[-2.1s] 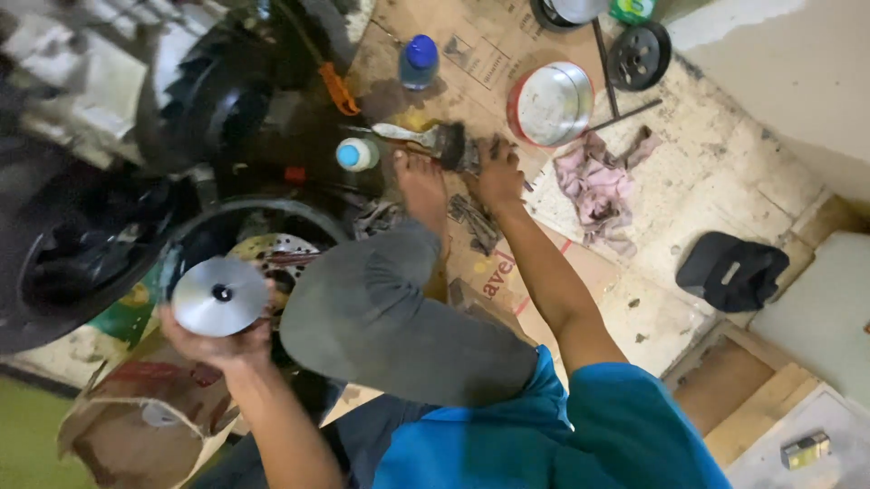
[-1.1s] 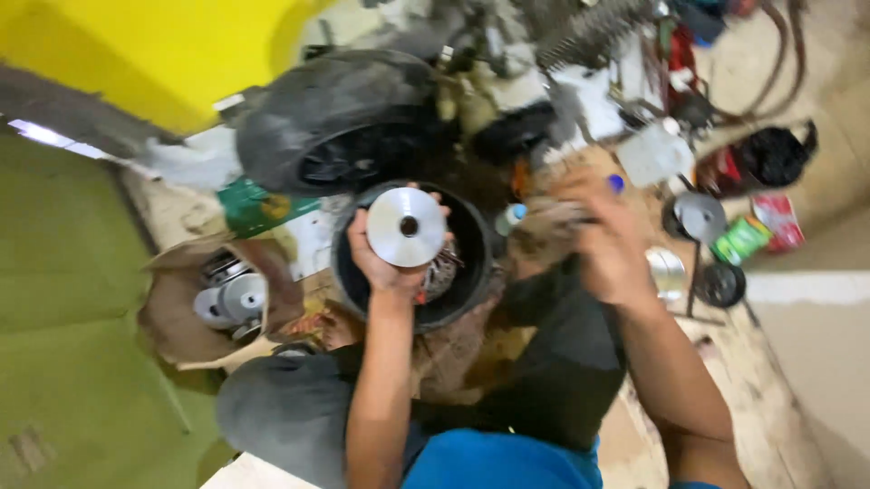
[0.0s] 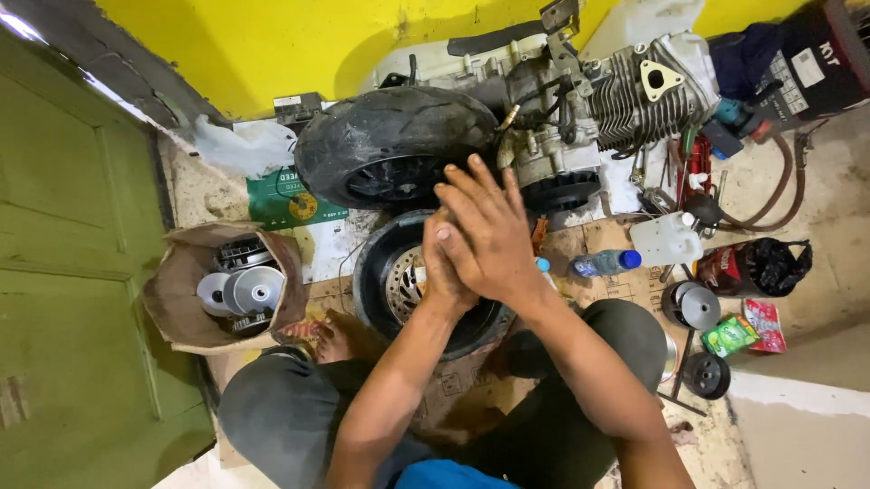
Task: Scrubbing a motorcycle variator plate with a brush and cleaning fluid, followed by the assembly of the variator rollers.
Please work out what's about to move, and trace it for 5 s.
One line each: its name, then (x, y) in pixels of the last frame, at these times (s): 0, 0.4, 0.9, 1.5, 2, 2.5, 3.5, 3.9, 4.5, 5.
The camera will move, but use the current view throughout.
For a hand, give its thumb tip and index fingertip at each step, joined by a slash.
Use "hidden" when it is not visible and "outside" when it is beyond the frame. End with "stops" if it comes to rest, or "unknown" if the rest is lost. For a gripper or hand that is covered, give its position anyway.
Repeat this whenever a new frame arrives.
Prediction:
silver variator plate: (451, 225) (448, 211) (441, 230) (481, 218) (443, 228) (449, 236) (531, 283) (521, 285) (489, 259) (488, 256)
long grey-pink rag strip: hidden hidden (462, 225) (508, 232) (543, 237) (481, 254) (652, 374) (618, 324) (595, 311) (503, 286)
left hand: (440, 215)/(474, 206) (396, 203)/(448, 177) (396, 209)/(448, 175) (430, 198)/(477, 192) (398, 202)/(443, 175) (417, 210)/(450, 181) (507, 240)/(565, 223) (519, 276)/(552, 236) (466, 229)/(505, 201) (464, 224)/(504, 200)
right hand: (437, 231)/(435, 189) (409, 314)/(403, 243) (468, 241)/(468, 198) (422, 261)/(417, 221) (523, 247)/(514, 236) (463, 275)/(465, 236) (712, 479)/(762, 462) (523, 372)/(531, 355) (492, 295)/(490, 279) (517, 314)/(504, 267)

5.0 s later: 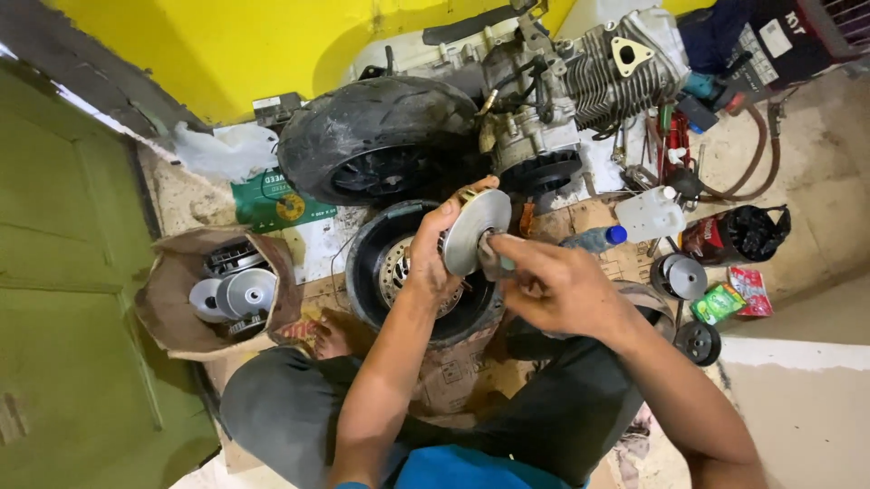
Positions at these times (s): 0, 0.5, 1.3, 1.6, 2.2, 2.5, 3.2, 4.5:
silver variator plate: (476, 231) (490, 232) (486, 236) (486, 239) (483, 225) (479, 212) (493, 209) (497, 207)
long grey-pink rag strip: (492, 258) (625, 291) (608, 286) (639, 297) (567, 269) (600, 277) (495, 236) (490, 288)
left hand: (450, 200)/(487, 176) (478, 226)/(505, 186) (483, 227)/(506, 195) (474, 285)/(501, 206) (497, 202)/(506, 194) (476, 206)/(497, 181) (510, 201)/(509, 184) (487, 198)/(498, 165)
right hand: (508, 284)/(492, 240) (484, 271)/(498, 264) (483, 347)/(489, 343) (582, 282)/(545, 301) (466, 314)/(479, 304) (515, 291)/(496, 296) (469, 299)/(485, 297) (486, 245)/(521, 206)

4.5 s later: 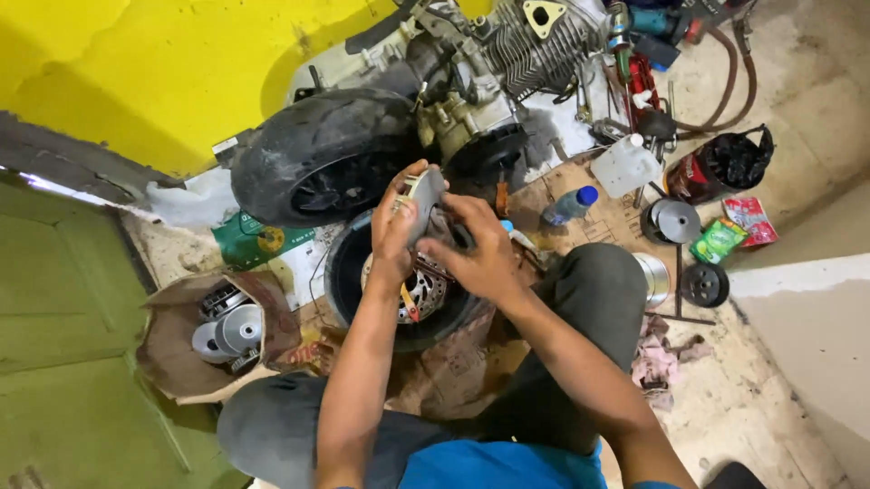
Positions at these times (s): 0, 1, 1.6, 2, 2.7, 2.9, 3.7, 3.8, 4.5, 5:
silver variator plate: (423, 202) (384, 197) (405, 200) (413, 202) (443, 226) (438, 235) (433, 232) (433, 232) (437, 237) (448, 241)
long grey-pink rag strip: (455, 278) (757, 342) (649, 324) stops
dark greasy rag strip: hidden (551, 327) (551, 327) (542, 320) (580, 297) (575, 319) (582, 353) (585, 350) (536, 276) (570, 289)
left hand: (407, 197)/(418, 160) (345, 190)/(374, 165) (386, 185)/(396, 171) (388, 185)/(407, 173) (419, 213)/(441, 184) (418, 217)/(441, 188) (413, 212)/(436, 185) (414, 213)/(437, 185) (402, 213)/(445, 189) (411, 218)/(462, 194)
right hand: (420, 241)/(444, 197) outside (545, 341)/(570, 316) (541, 352)/(552, 320) (597, 313)/(589, 285) (598, 338)/(576, 312) (578, 330)/(573, 333) (588, 319)/(579, 323) (548, 272)/(549, 277) (579, 279)/(582, 276)

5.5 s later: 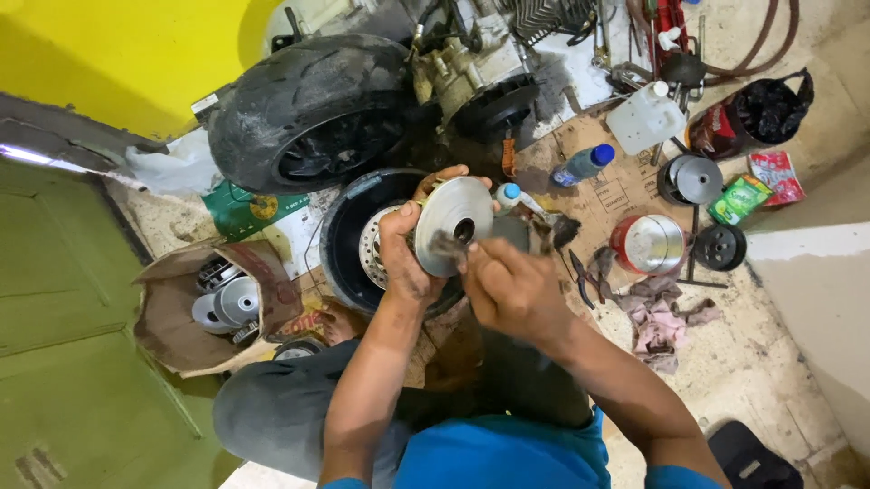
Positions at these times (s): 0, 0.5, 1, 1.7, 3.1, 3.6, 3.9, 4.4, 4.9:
silver variator plate: (454, 225) (441, 214) (495, 247) (482, 244) (299, 270) (303, 274) (305, 271) (292, 280) (292, 280)
dark greasy rag strip: (454, 250) (508, 271) (554, 267) (518, 265) (342, 279) (344, 285) (349, 278) (337, 285) (328, 282)
left hand: (409, 207)/(464, 167) (424, 207)/(439, 162) (521, 295)/(519, 201) (469, 308)/(471, 190) (347, 305)/(273, 234) (342, 304)/(275, 239) (348, 308)/(283, 234) (336, 318)/(260, 245) (334, 315)/(256, 253)
right hand: (472, 256)/(474, 263) (510, 281)/(510, 279) (565, 282)/(563, 272) (529, 279)/(518, 275) (366, 290)/(361, 289) (363, 295)/(363, 292) (364, 294)/(369, 289) (351, 296)/(355, 295) (347, 293)/(344, 294)

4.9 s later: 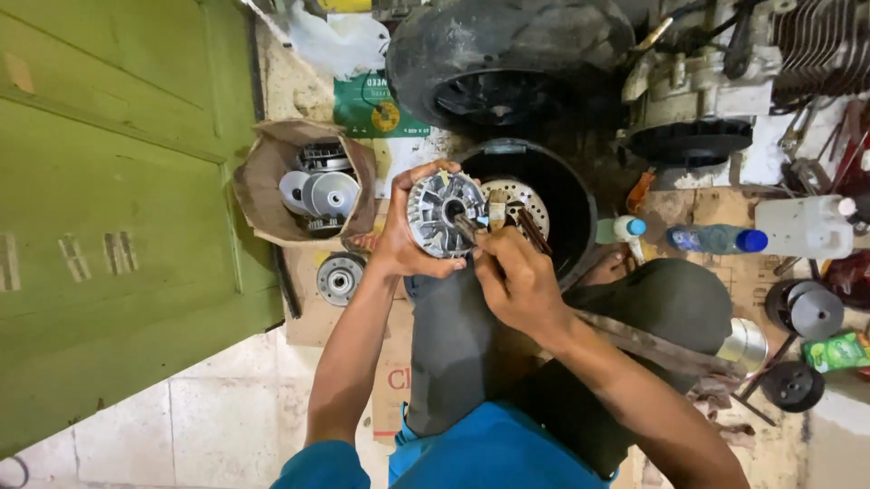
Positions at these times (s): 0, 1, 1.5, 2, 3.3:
silver variator plate: (446, 213) (454, 221) (456, 221) (460, 224) (461, 234)
dark greasy rag strip: (469, 231) (472, 260) (473, 260) (477, 255) (491, 228)
left hand: (464, 265)/(429, 170) (464, 270)/(451, 174) (464, 272)/(456, 180) (465, 276)/(465, 184) (462, 288)/(469, 204)
right hand: (482, 251)/(480, 251) (488, 276)/(490, 277) (491, 271)/(492, 269) (495, 268)/(500, 267) (518, 245)/(515, 234)

